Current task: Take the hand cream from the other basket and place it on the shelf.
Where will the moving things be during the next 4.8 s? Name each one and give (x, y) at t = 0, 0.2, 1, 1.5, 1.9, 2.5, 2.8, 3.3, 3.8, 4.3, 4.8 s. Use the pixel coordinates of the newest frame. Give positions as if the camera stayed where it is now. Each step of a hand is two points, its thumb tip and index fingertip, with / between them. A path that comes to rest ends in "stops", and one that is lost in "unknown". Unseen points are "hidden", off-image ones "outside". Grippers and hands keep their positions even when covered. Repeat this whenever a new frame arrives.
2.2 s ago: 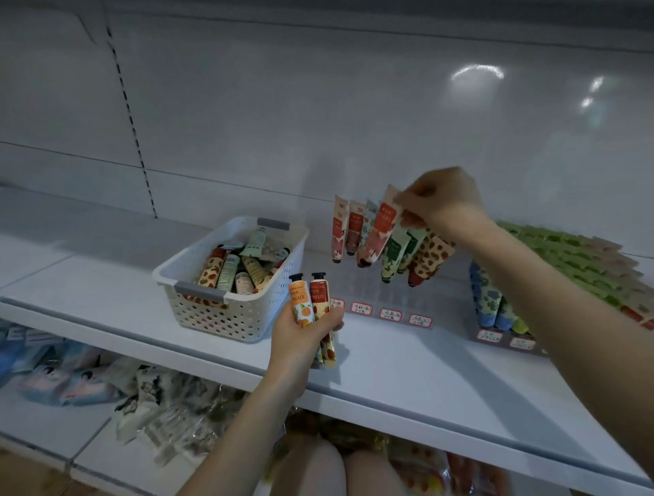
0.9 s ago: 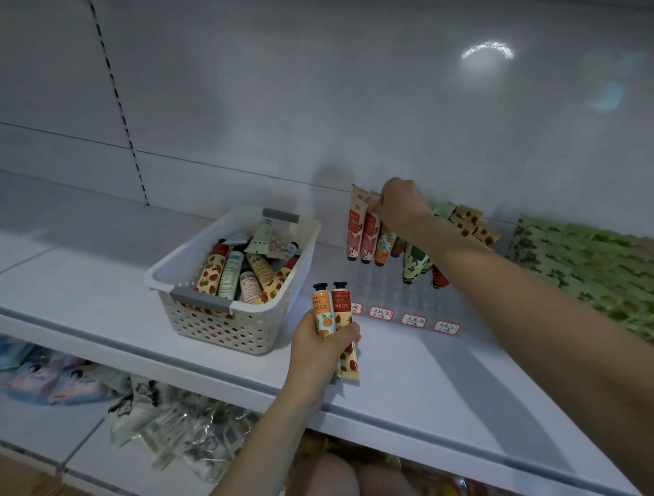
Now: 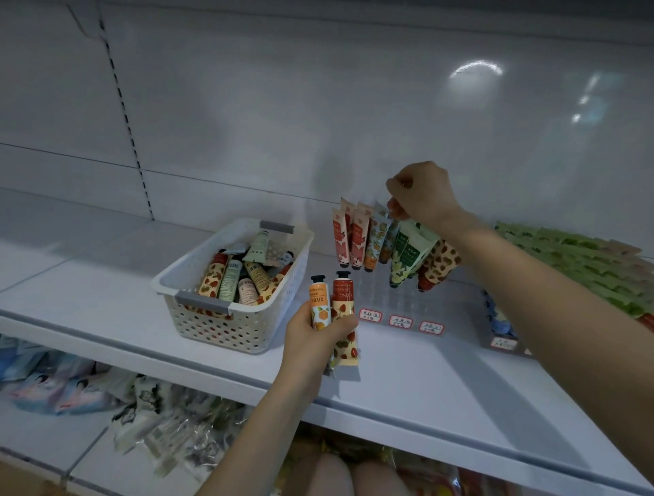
cream nut-patterned tube with red end: (345, 318) (357, 320) (399, 335) (460, 348) (489, 290) (464, 266) (462, 267) (462, 267) (462, 274) stops
orange and light blue hand cream tube: (321, 308) (328, 304) (317, 309) (369, 312) (362, 321) (344, 325) stops
left hand: (358, 315)/(347, 305) (368, 311)/(354, 300) (350, 308)/(344, 304) (402, 319)/(395, 316) (393, 324)/(384, 321) (371, 326)/(362, 323) (370, 327)/(361, 324) (372, 330)/(363, 328) (369, 329)/(360, 327) stops
right hand: (395, 179)/(394, 196) (358, 214)/(365, 233) (411, 321)/(406, 325) (424, 337)/(429, 327) (468, 285)/(482, 290) (455, 264)/(463, 271) (451, 266)/(458, 273) (452, 264)/(452, 268) (483, 262)/(475, 271) (448, 238)/(454, 242) (436, 238)/(436, 237)

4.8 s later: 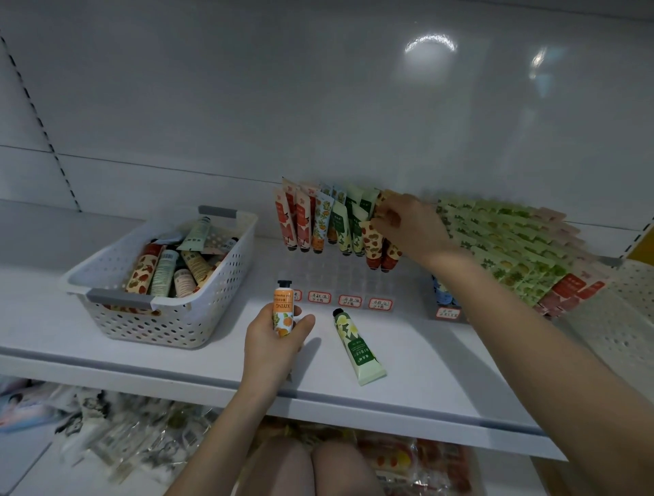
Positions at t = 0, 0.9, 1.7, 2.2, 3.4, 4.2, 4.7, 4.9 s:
green floral hand cream tube: (358, 347) (358, 347) (358, 347) (349, 341) (350, 218) (361, 237) stops
right hand: (378, 214)/(379, 213) (390, 208)/(390, 210) (375, 239)/(380, 251) (349, 350)/(372, 346) (357, 192)/(369, 203) (363, 216)/(376, 225) (370, 207)/(372, 212) (368, 211)/(371, 213)

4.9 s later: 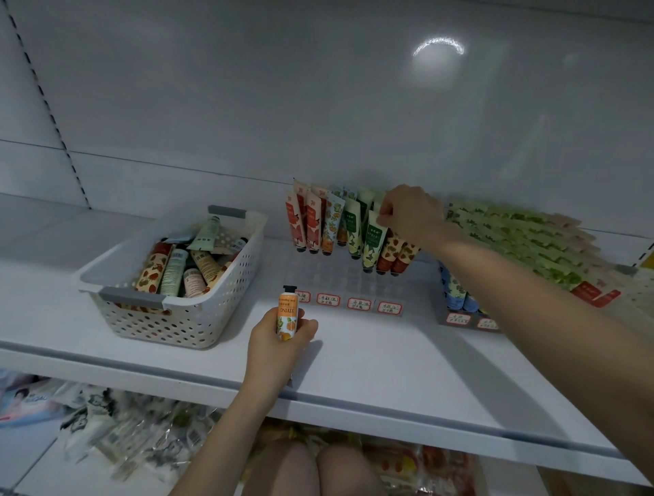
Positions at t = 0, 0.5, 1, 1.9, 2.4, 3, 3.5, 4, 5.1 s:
green floral hand cream tube: (374, 240) (373, 241) (375, 241) (365, 359) (365, 359) (365, 359) (365, 359) (363, 360) (377, 239)
orange and light blue hand cream tube: (287, 318) (284, 316) (286, 317) (293, 318) (294, 318) (288, 317) (288, 318) (270, 327) (282, 319)
left hand: (315, 318)/(308, 315) (311, 317)/(303, 313) (312, 318)/(306, 318) (320, 321)/(313, 319) (322, 320)/(315, 319) (315, 319)/(309, 317) (316, 318)/(304, 313) (299, 325)/(285, 319) (308, 315)/(295, 310)
right hand: (380, 214)/(382, 216) (357, 195)/(367, 199) (371, 205)/(376, 207) (365, 198)/(373, 202) (392, 199)/(398, 211) (390, 198)/(391, 210) (386, 187)/(385, 191) (344, 360)/(393, 356) (384, 218)/(400, 223)

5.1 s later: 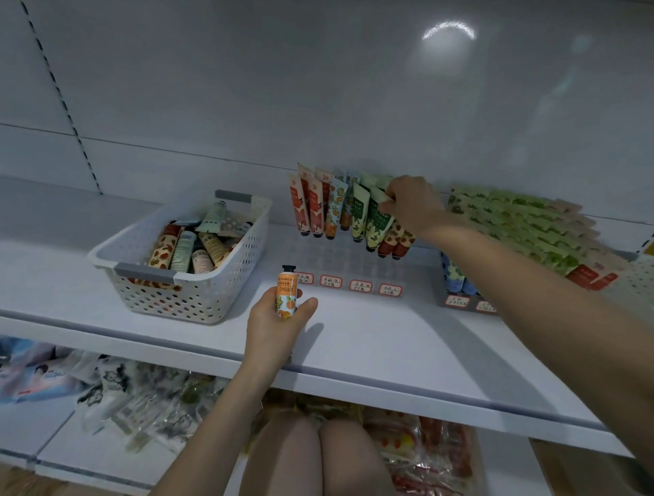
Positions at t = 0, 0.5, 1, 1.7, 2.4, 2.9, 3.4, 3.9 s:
orange and light blue hand cream tube: (286, 297) (291, 294) (288, 292) (298, 292) (330, 278) (343, 287) (358, 209) (344, 203)
left hand: (311, 293)/(298, 289) (312, 292)/(302, 287) (312, 288)/(303, 289) (314, 293)/(311, 296) (303, 291)/(304, 283) (327, 259)/(328, 250) (314, 281)/(314, 263) (300, 295)/(305, 279)
right hand: (386, 202)/(401, 206) (389, 200)/(387, 211) (389, 199)/(394, 210) (387, 179)/(392, 187) (364, 255)/(358, 267) (342, 262)/(343, 257) (379, 181)/(380, 193) (374, 175)/(371, 191)

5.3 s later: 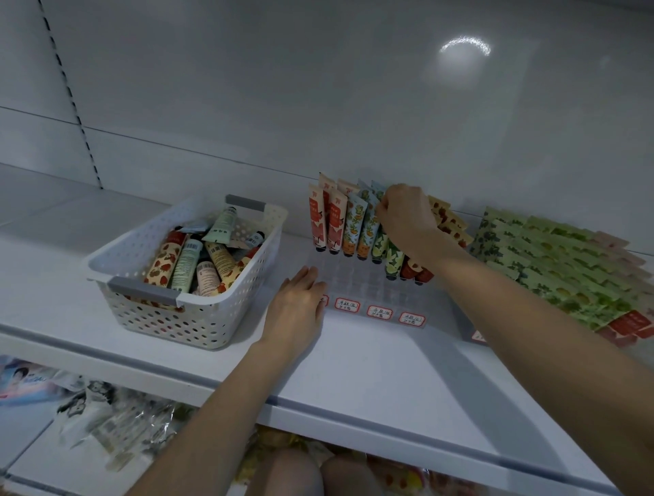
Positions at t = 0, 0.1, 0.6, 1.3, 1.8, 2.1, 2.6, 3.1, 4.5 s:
green floral hand cream tube: (222, 226) (222, 226) (222, 226) (222, 226) (222, 226) (222, 227) (222, 229) (217, 234) (406, 312)
pale green hand cream tube: (186, 265) (186, 265) (186, 265) (186, 265) (186, 265) hidden hidden hidden (327, 338)
cream nut-patterned tube with red end: (165, 261) (165, 261) (165, 261) (165, 261) (165, 261) (165, 261) hidden hidden (292, 296)
left hand: (311, 313)/(317, 301) (311, 313)/(317, 302) (311, 313)/(317, 300) (310, 316)/(317, 300) (321, 311)/(321, 293) (248, 228)/(240, 223) (209, 255)/(194, 253) (198, 270)/(186, 262) (349, 313)/(329, 297)
right hand: (391, 201)/(390, 214) (391, 202)/(391, 215) (377, 200)/(386, 212) (378, 200)/(386, 213) (383, 185)/(386, 193) (317, 177)/(319, 193) (231, 208)/(230, 214) (214, 224)/(226, 203) (453, 300)/(426, 307)

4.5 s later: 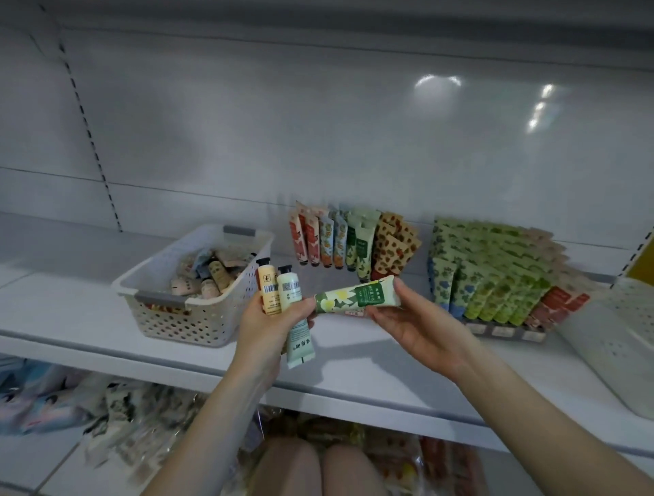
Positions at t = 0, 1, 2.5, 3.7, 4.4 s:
green floral hand cream tube: (357, 297) (365, 260) (369, 256) (369, 255) (368, 249)
pale green hand cream tube: (294, 317) (285, 319) (292, 324) (300, 326) (324, 337)
cream nut-patterned tube with red end: (270, 291) (263, 300) (272, 303) (280, 305) (299, 313)
left hand: (313, 300)/(298, 290) (296, 301)/(287, 293) (304, 307)/(296, 300) (309, 313)/(301, 301) (328, 318)/(329, 309)
right hand: (388, 284)/(369, 291) (363, 225)/(366, 236) (365, 227)/(377, 233) (378, 223)/(382, 232) (339, 283)/(336, 286)

